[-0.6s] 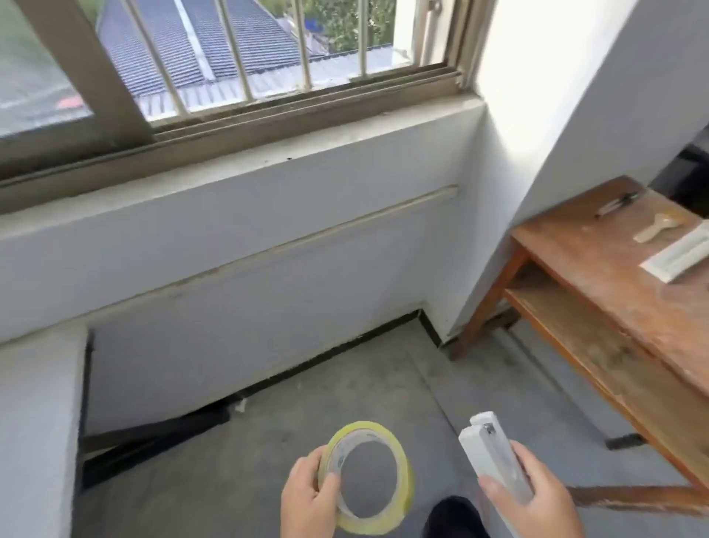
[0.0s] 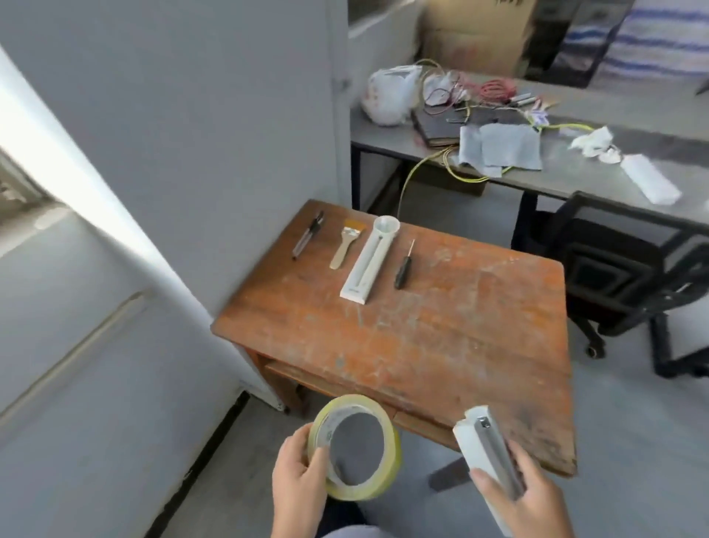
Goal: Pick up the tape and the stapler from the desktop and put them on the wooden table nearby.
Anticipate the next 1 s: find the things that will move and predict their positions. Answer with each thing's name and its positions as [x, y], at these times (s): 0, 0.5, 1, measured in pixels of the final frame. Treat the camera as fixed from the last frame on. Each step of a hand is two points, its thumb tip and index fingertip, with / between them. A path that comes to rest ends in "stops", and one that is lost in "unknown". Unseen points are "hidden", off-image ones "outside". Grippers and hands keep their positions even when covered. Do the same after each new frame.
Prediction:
roll of yellowish clear tape: [354, 447] [433, 274] [462, 272]
white stapler: [489, 455] [498, 312] [522, 278]
left hand: [327, 442]/[332, 425] [413, 262]/[415, 265] [443, 262]/[438, 254]
right hand: [464, 476]/[473, 435] [479, 312]/[498, 310] [508, 278]/[538, 281]

